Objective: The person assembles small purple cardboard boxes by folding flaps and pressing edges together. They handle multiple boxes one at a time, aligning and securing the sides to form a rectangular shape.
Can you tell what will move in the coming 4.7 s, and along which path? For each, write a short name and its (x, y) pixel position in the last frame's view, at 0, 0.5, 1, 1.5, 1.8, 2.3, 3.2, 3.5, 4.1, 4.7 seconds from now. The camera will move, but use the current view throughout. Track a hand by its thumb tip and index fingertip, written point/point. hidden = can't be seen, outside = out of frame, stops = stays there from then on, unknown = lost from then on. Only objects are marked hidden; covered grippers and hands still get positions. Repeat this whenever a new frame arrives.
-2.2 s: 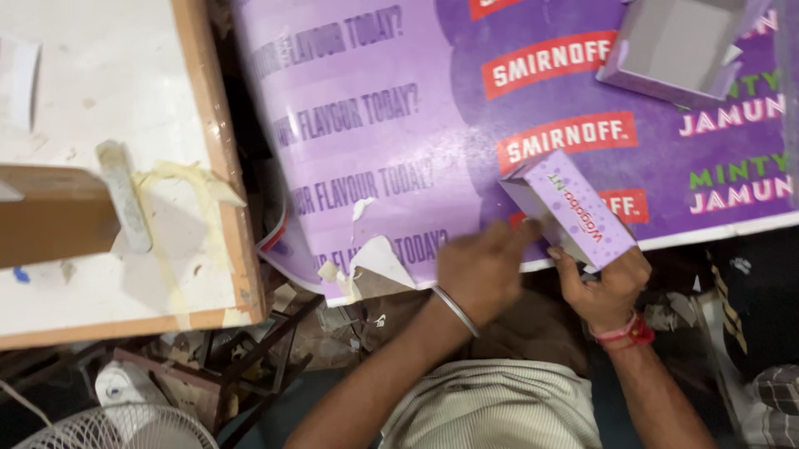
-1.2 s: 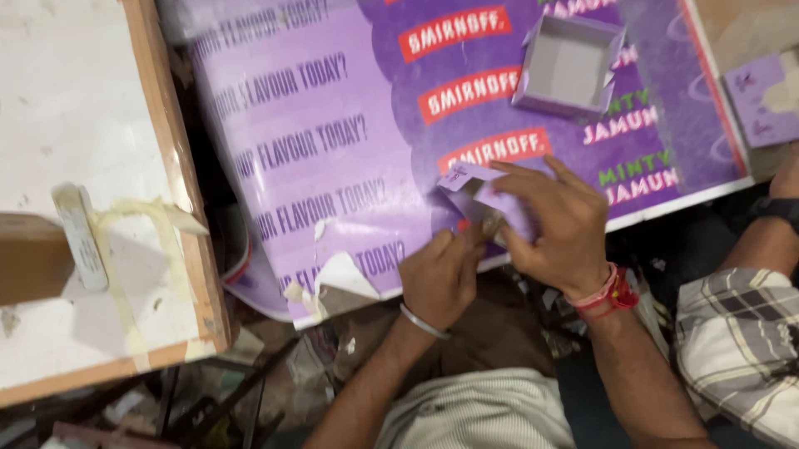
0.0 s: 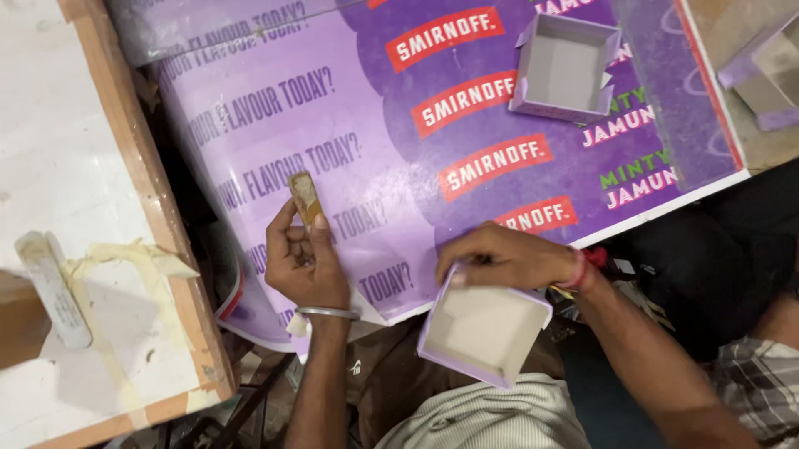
small purple cardboard box: (566, 69) (566, 69) (504, 182) (502, 188) (529, 208) (517, 203) (501, 188) (500, 188) (483, 220) (454, 218)
flat tape-wrapped folding tool: (307, 207) (321, 207) (353, 203) (366, 206) (355, 218) (355, 218) (355, 218) (355, 218) (405, 230) (437, 242)
left hand: (318, 220)/(296, 205) (329, 218)/(310, 202) (341, 220)/(319, 188) (369, 221)/(347, 189) (438, 258)/(440, 212) (478, 251)/(470, 232) (465, 237)/(464, 224) (465, 238)/(464, 221) (396, 224)/(399, 217) (425, 257)/(437, 237)
right hand: (453, 276)/(441, 275) (497, 132)/(561, 59) (527, 221)/(506, 212) (502, 236)/(480, 220) (548, 232)/(526, 236) (488, 246)/(498, 223) (488, 231)/(493, 229) (482, 232)/(491, 228) (482, 262)/(498, 210) (466, 253)/(460, 236)

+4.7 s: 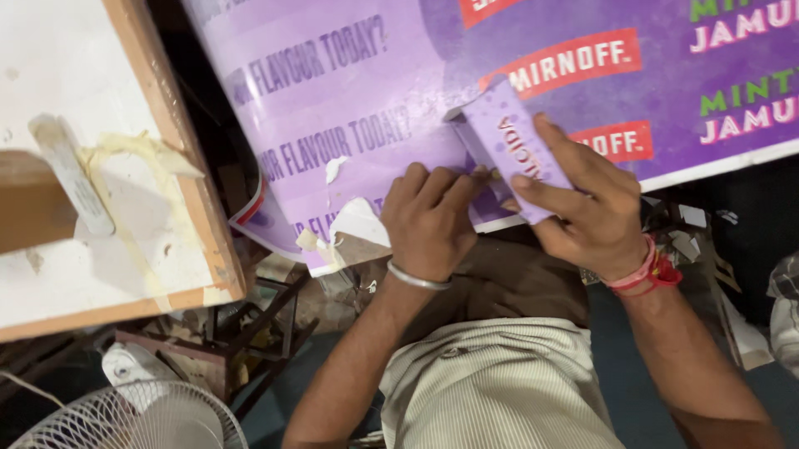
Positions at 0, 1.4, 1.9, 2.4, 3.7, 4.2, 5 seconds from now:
small purple cardboard box: (509, 150) (508, 145) (505, 134) (505, 134) (520, 111) (514, 105) (513, 117)
flat tape-wrapped folding tool: (481, 178) (478, 200) (450, 135) (441, 113) (455, 105) (460, 111) (485, 171)
left hand: (463, 195)/(481, 174) (476, 192)/(473, 195) (452, 134)/(451, 131) (440, 119)/(437, 124) (449, 113)/(451, 106) (452, 121)/(450, 115) (473, 178)/(482, 168)
right hand: (510, 197)/(509, 175) (525, 180)/(515, 161) (521, 186)/(513, 155) (515, 181)/(517, 147) (507, 163)/(538, 131) (502, 162)/(534, 129) (512, 160)/(530, 137)

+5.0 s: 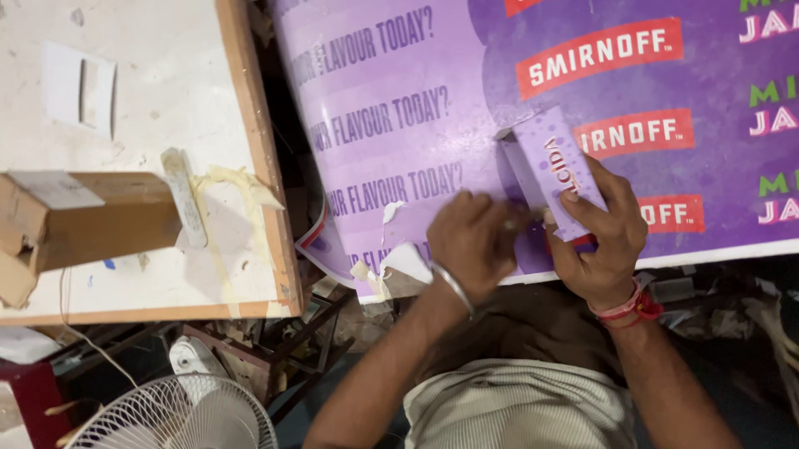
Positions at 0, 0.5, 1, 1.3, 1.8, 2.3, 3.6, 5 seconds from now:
small purple cardboard box: (553, 172) (553, 164) (580, 175) (577, 191) (569, 186) (582, 200) (572, 200) (572, 201)
flat tape-wrapped folding tool: (522, 221) (503, 177) (503, 183) (509, 179) (529, 186) (517, 186) (504, 189) (513, 195)
left hand: (509, 222)/(519, 215) (501, 177)/(499, 181) (508, 182)/(504, 181) (514, 182)/(512, 169) (515, 202)/(529, 187) (493, 204)/(503, 201) (491, 200)/(505, 196) (496, 210)/(507, 210)
right hand: (549, 210)/(568, 194) (535, 214)/(567, 187) (572, 240)/(621, 233) (565, 253)/(671, 229) (529, 239)/(633, 184) (573, 218)/(601, 190) (561, 218)/(603, 188) (561, 241)/(636, 194)

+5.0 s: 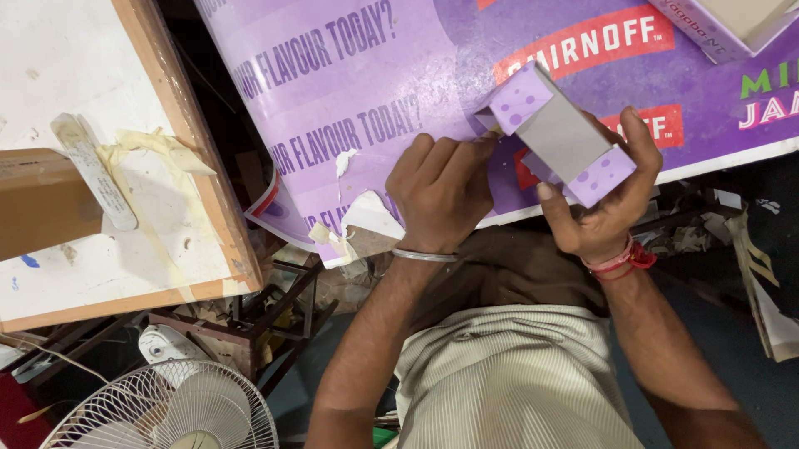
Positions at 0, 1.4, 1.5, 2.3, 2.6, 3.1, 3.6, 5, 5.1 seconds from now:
small purple cardboard box: (557, 135) (555, 117) (553, 113) (550, 108) (551, 118) (558, 116) (563, 111) (557, 129) (544, 131)
flat tape-wrapped folding tool: (491, 133) (529, 164) (525, 161) (523, 168) (508, 161) (514, 173) (527, 174) (518, 150) (515, 153)
left hand: (473, 153)/(485, 151) (507, 176)/(509, 184) (502, 172)/(508, 180) (495, 188)/(509, 184) (491, 180)/(491, 191) (501, 185)/(494, 202) (502, 193)/(498, 199) (504, 178)/(503, 176) (507, 179)/(505, 169)
right hand: (546, 182)/(627, 119) (532, 177)/(569, 136) (530, 176)/(566, 139) (526, 171)/(571, 133) (523, 180)/(574, 131) (526, 178)/(575, 141) (527, 175)/(575, 150) (584, 223)/(633, 146) (571, 220)/(601, 132)

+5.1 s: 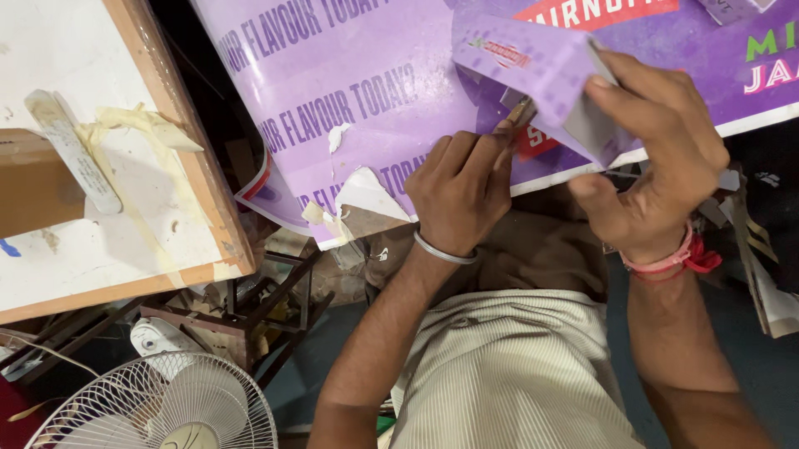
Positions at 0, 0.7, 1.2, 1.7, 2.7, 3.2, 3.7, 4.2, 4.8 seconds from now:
small purple cardboard box: (543, 85) (514, 47) (511, 50) (508, 50) (503, 45) (505, 44) (503, 44) (542, 77) (615, 139)
flat tape-wrapped folding tool: (513, 118) (514, 118) (514, 118) (516, 116) (503, 129) (505, 126) (504, 123) (514, 118) (532, 139)
left hand: (505, 147)/(503, 136) (502, 143)/(503, 139) (499, 142)/(503, 130) (502, 141)/(500, 136) (498, 143)/(499, 132) (498, 145)/(500, 126) (496, 144)/(495, 147) (499, 142)/(496, 151) (521, 153)/(520, 160)
right hand: (573, 176)/(602, 84) (494, 52)/(532, 15) (501, 52)/(526, 19) (512, 44)/outside (510, 66)/(531, 22) (516, 71)/(544, 18) (495, 61)/(524, 6) (556, 114)/(605, 61) (577, 171)/(626, 119)

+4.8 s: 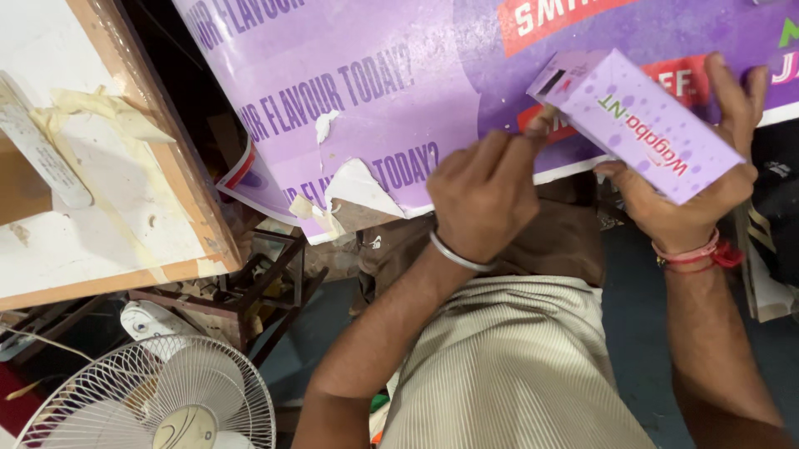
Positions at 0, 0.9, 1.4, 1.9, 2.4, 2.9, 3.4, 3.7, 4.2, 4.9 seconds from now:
small purple cardboard box: (634, 122) (614, 108) (612, 102) (610, 93) (634, 79) (575, 289) hidden hidden hidden hidden
small purple cardboard box: outside outside outside outside outside outside outside outside (610, 84) (596, 96)
flat tape-wrapped folding tool: (542, 122) (580, 151) (512, 106) (584, 145) (498, 115) (379, 83) (384, 82) (387, 78) stops
left hand: (529, 138)/(528, 145) (553, 181)/(574, 157) (511, 114)/(509, 111) (563, 177)/(584, 154) (459, 164)/(476, 160) (393, 112)/(366, 101) (399, 108)/(375, 97) (400, 105)/(379, 92) stops
right hand: (590, 157)/(647, 99) (581, 148)/(625, 107) (570, 160)/(627, 105) (589, 143)/(623, 105) (610, 144)/(634, 108) (591, 231)/(545, 199) (538, 50)/outside (631, 60)/outside (580, 130)/(613, 76) (593, 78)/(602, 40)

